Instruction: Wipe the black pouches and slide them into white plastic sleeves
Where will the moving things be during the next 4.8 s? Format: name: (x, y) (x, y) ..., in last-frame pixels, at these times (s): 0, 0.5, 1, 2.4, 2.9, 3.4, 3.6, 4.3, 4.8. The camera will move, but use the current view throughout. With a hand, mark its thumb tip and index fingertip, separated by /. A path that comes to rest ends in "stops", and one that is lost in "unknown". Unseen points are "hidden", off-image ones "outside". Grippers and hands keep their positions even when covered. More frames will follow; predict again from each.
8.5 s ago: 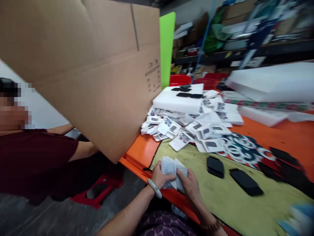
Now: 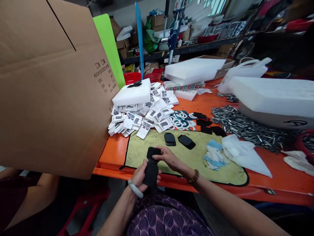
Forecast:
black folding pouch: (152, 167) (148, 170) (152, 161) hidden hidden (140, 151) stops
black folding pouch: (134, 85) (134, 85) (134, 85) (132, 85) (134, 86) (140, 88) (139, 98) (146, 161) (158, 166)
left hand: (146, 158)/(157, 165) (144, 156)/(150, 161) (150, 151)/(152, 154) unknown
right hand: (152, 158)/(152, 153) (150, 180)/(144, 166) (155, 157)/(155, 153) (135, 84)/(137, 82) (136, 89)/(139, 88) (142, 90)/(142, 88) (142, 100)/(144, 100) (154, 175)/(149, 162) (160, 168)/(160, 170)

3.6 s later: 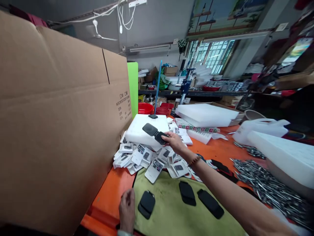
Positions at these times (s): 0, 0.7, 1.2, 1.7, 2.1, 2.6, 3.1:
black folding pouch: (156, 133) outside outside outside outside outside outside
left hand: (135, 190)/(136, 191) (154, 207)/(157, 205) outside (178, 233)/(181, 234) (175, 229)/(179, 234) (173, 224)/(181, 229) (179, 234)/(182, 228)
right hand: (160, 136)/(161, 136) outside outside outside outside outside outside/(176, 227)

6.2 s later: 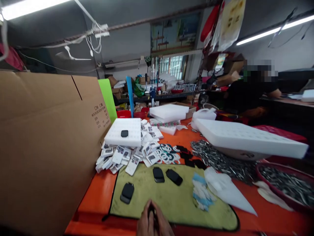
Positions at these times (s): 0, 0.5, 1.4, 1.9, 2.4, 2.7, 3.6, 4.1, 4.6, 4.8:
black folding pouch: (127, 193) (127, 193) (127, 193) (127, 191) (129, 192) (129, 193) (122, 208) (126, 198) stops
black folding pouch: (153, 211) (155, 212) (149, 215) (152, 204) (143, 200) (142, 200) (148, 203) (142, 198) stops
left hand: (154, 209)/(152, 200) (141, 203)/(145, 199) (144, 205)/(147, 203) (132, 200)/(131, 195) (131, 196)/(128, 187) (131, 198)/(127, 190) (126, 200)/(120, 197) (128, 195)/(121, 191) (132, 198)/(128, 189) (147, 211)/(142, 194)
right hand: (152, 225)/(147, 201) (167, 206)/(160, 199) (154, 209)/(153, 208) (155, 194)/(153, 194) (144, 192)/(141, 189) (142, 196)/(140, 188) (147, 199)/(150, 194) (142, 200)/(145, 192) (152, 177)/(155, 172) (152, 174)/(157, 169)

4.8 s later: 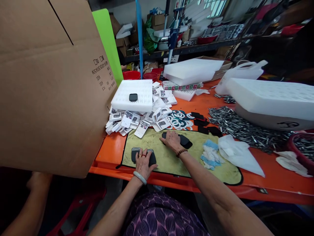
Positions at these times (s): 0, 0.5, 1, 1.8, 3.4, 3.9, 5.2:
black folding pouch: (185, 142) (185, 142) (180, 139) (182, 159) stops
black folding pouch: (166, 136) (162, 161) (168, 161) (167, 158) (168, 154) stops
black folding pouch: (133, 97) (133, 97) (133, 97) (133, 97) hidden (134, 93) (167, 168)
blue and white wiping cloth: (211, 155) (211, 155) (211, 155) (211, 147) (200, 150) (201, 149) (192, 184)
left hand: (155, 165)/(151, 152) (154, 168)/(154, 155) (166, 171)/(168, 156) (171, 165)/(170, 153) unknown
right hand: (162, 137)/(167, 133) (165, 166)/(158, 165) (179, 142)/(181, 137) (202, 156)/(195, 148) (193, 155)/(193, 151) (194, 153)/(196, 153) (179, 175)/(179, 175)

